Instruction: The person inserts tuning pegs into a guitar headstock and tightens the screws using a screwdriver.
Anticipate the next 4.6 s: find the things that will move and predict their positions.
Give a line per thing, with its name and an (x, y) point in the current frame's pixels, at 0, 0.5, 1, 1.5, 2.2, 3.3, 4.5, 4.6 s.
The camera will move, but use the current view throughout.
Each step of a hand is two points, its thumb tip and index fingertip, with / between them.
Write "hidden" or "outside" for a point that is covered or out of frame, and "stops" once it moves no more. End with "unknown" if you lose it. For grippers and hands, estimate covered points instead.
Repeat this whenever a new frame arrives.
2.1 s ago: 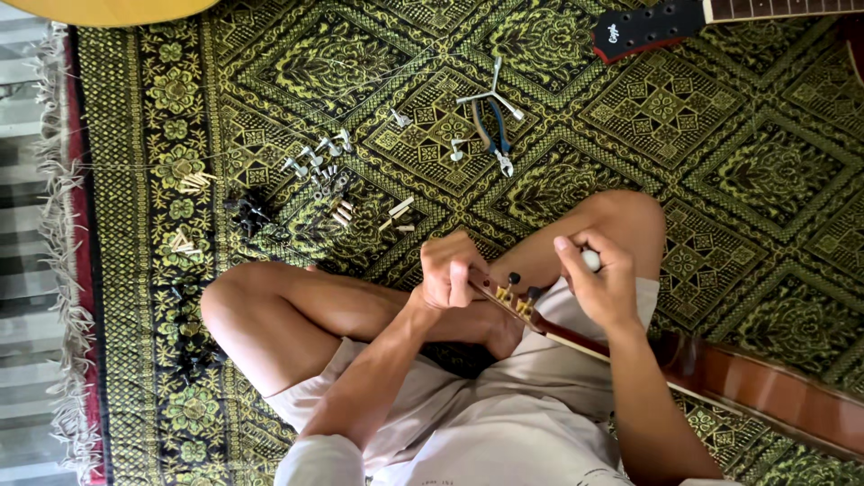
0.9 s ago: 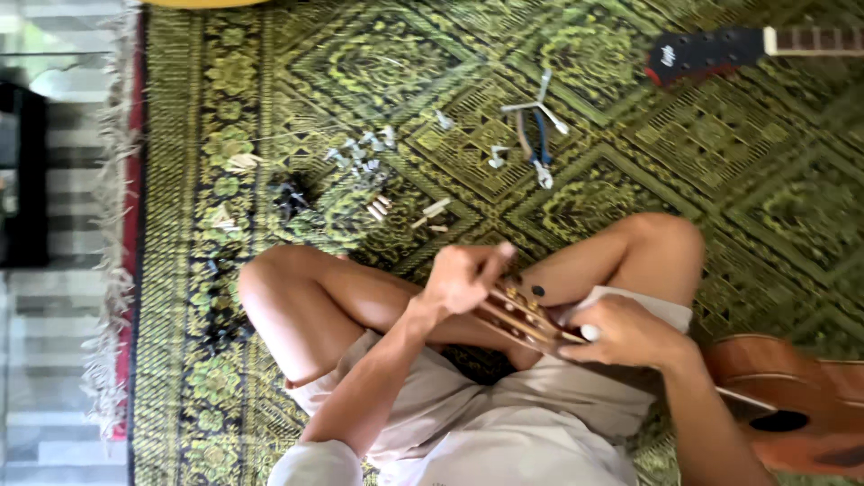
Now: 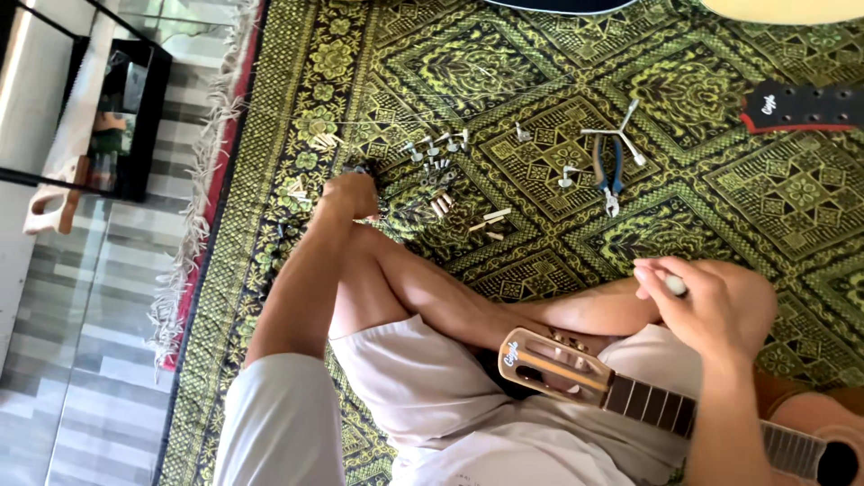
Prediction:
small brown guitar with slotted headstock: (689, 416) (689, 416) (689, 416) (689, 416) (823, 482) (752, 465) (660, 441) (655, 440)
white-capped screwdriver: (671, 283) (635, 274) (639, 259) (605, 255) (695, 279) (643, 303) (502, 199) (488, 201)
gold tuning peg with cream roller: (437, 211) (435, 208) (466, 196) (571, 269) (632, 283) (587, 309) (488, 203) (471, 203)
left hand: (377, 221)/(366, 207) (440, 203)/(423, 198) (455, 199)/(462, 189) (556, 263)/(572, 248) (550, 289)/(552, 315) (545, 260)/(569, 300) (528, 278)/(547, 319) (529, 280)/(547, 321)
right hand: (643, 277)/(638, 266) (607, 269)/(619, 265) (595, 247)/(597, 243) (559, 269)/(558, 261) (655, 289)/(645, 282) (595, 319)/(591, 307) (485, 207)/(485, 202) (471, 205)/(470, 202)

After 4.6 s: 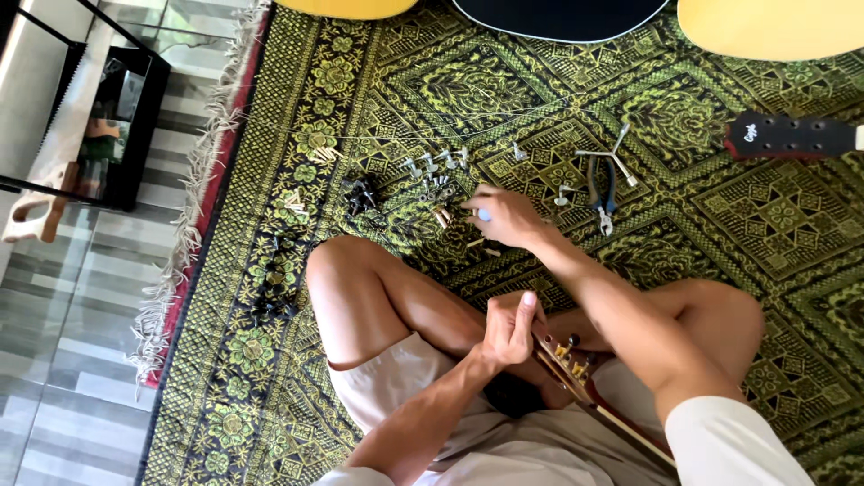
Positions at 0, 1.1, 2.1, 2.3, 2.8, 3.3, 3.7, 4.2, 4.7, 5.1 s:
small brown guitar with slotted headstock: (655, 452) (715, 468) (728, 480) (729, 479) (708, 472) (659, 448) (641, 435) (670, 452) (715, 467) (723, 476)
white-capped screwdriver: (485, 215) (580, 243) (607, 300) (607, 300) (572, 235) (485, 215) (476, 207) (526, 209) (602, 270) (606, 332)
gold tuning peg with cream roller: (447, 215) (530, 262) (565, 339) (566, 338) (526, 238) (456, 214) (448, 217) stops
gold tuning peg with cream roller: (440, 220) (440, 220) (440, 220) (440, 220) (440, 220) (440, 220) (440, 220) (480, 215) (552, 278) (567, 341)
right hand: (467, 219)/(467, 215) (546, 265)/(542, 259) (580, 334)/(571, 327) (578, 330)/(569, 323) (539, 248)/(537, 240) (465, 222)/(462, 217) (461, 217)/(463, 205) (492, 227)/(494, 212) (559, 283)/(559, 277) (580, 340)/(568, 347)

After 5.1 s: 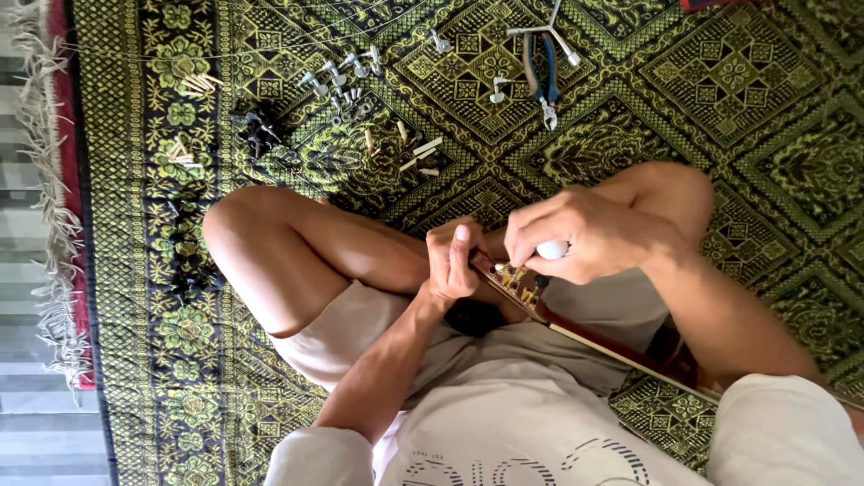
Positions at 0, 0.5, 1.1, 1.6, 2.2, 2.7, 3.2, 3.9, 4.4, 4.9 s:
small brown guitar with slotted headstock: (675, 371) (673, 372) (638, 370) (624, 358) (609, 397) (606, 382) (587, 374) (610, 387) (661, 376) (663, 368)
white-capped screwdriver: (551, 248) (544, 253) (475, 123) (469, 149) (587, 275) (558, 338) (562, 337) (545, 353) (525, 350) (549, 344)
gold tuning peg with cream roller: (508, 271) (506, 273) (437, 141) (388, 119) stops
left hand: (459, 228)/(488, 265) (461, 229)/(490, 262) (459, 232)/(490, 271) (457, 228)/(486, 266) (476, 271)/(500, 312) (458, 278)/(461, 306) (470, 270)/(492, 297) (453, 257)/(468, 274) (360, 166)/(363, 141) (376, 150)/(385, 125)
right hand: (526, 261)/(512, 273) (520, 268)/(513, 271) (446, 137)/(449, 125) (439, 158)/(441, 149) (552, 294)/(553, 300) (528, 375)/(544, 343) (531, 370)/(543, 346) (507, 386)/(525, 356) (492, 390)/(517, 353) (518, 340)/(549, 340)

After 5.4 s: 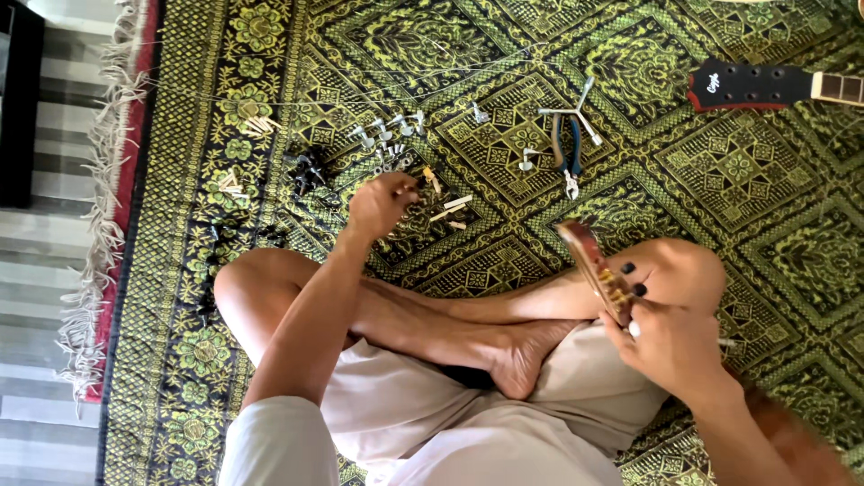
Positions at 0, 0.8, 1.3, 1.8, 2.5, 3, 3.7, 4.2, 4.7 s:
small brown guitar with slotted headstock: (736, 398) (727, 358) (721, 356) (720, 356) (722, 356) (733, 358) (722, 359) stops
white-capped screwdriver: (636, 329) (613, 324) stops
gold tuning peg with cream roller: (404, 193) (403, 195) (394, 165) (393, 168) (405, 175) (421, 181) (377, 174) (383, 182) (391, 176)
gold tuning peg with cream roller: (429, 174) (429, 174) (429, 174) (429, 174) (429, 174) (428, 179) (382, 166) (394, 169) (405, 162)
left hand: (417, 190)/(418, 184) (416, 201)/(415, 192) (396, 169)/(392, 166) (383, 157)/(394, 164) (414, 184)/(409, 169) (431, 180)/(431, 174) (354, 145)/(372, 172) (381, 143)/(390, 160) (322, 140)/(408, 133)
right hand: (606, 316)/(643, 332) (585, 318)/(615, 328) (585, 318)/(618, 329) (586, 316)/(617, 327) (584, 319)/(616, 327) (583, 323)/(613, 329) (578, 324)/(611, 328) stops

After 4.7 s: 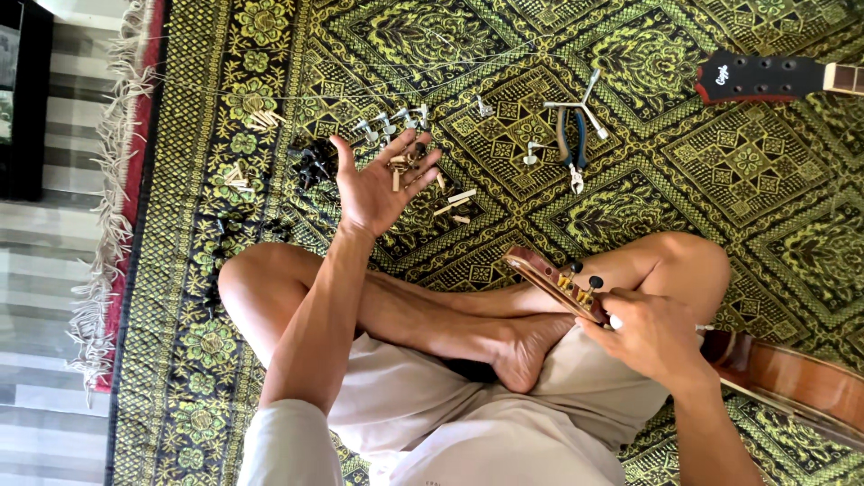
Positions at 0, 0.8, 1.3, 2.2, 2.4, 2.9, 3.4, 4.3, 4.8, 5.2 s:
gold tuning peg with cream roller: (397, 173) (398, 175) (395, 176) (395, 177) (395, 177) (393, 178) (391, 185) (390, 197) stops
gold tuning peg with cream roller: (410, 159) (414, 161) (413, 163) (413, 165) (413, 165) (410, 164) (407, 171) (408, 173) (452, 190) (511, 235)
left hand: (327, 137)/(413, 130) (330, 138)/(417, 133) (335, 138)/(418, 138) (334, 138)/(421, 139) (333, 138)/(420, 139) (336, 138)/(419, 139) (390, 140)/(419, 153) (403, 171)/(418, 169) (420, 168)/(453, 158) (484, 214)/(506, 198)

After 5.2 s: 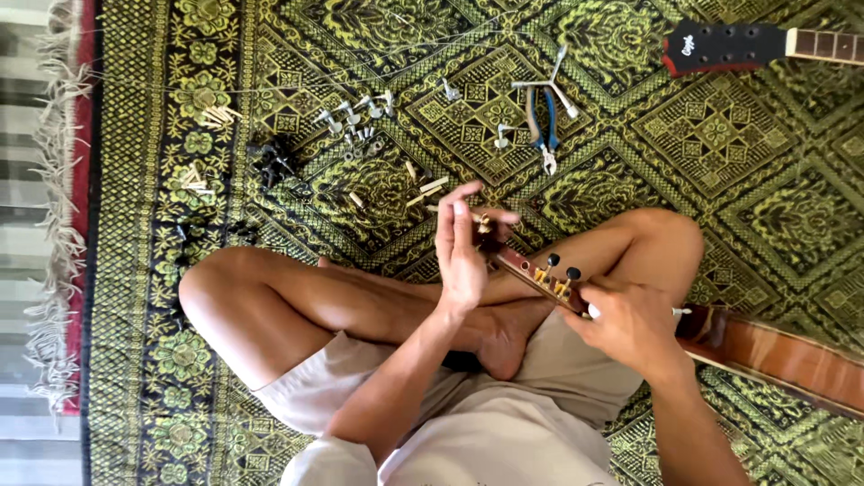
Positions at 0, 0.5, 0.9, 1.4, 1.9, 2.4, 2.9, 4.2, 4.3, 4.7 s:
white-capped screwdriver: (594, 311) (595, 309) (595, 310) (595, 312) (604, 322) (581, 257) (580, 260) (604, 252) (601, 256) (574, 263)
gold tuning peg with cream roller: (483, 224) (422, 212) (408, 191) (462, 214) (493, 240) (508, 251) (516, 266) (542, 285) (542, 289) (533, 287)
left hand: (454, 204)/(475, 186) (426, 210)/(427, 210) (420, 187)/(410, 180) (456, 204)/(458, 196) (479, 228)/(481, 215) (487, 231)/(488, 214) (484, 229)/(491, 208) (487, 227)/(509, 269) stops
right hand: (561, 308)/(597, 315) (562, 310)/(597, 314) (561, 308)/(597, 316) (561, 310)/(578, 306) (558, 315)/(575, 310) (532, 255)/(523, 232) (526, 275)/(531, 266) (559, 277)/(549, 280) (559, 279)/(549, 285) (541, 278)/(537, 281)

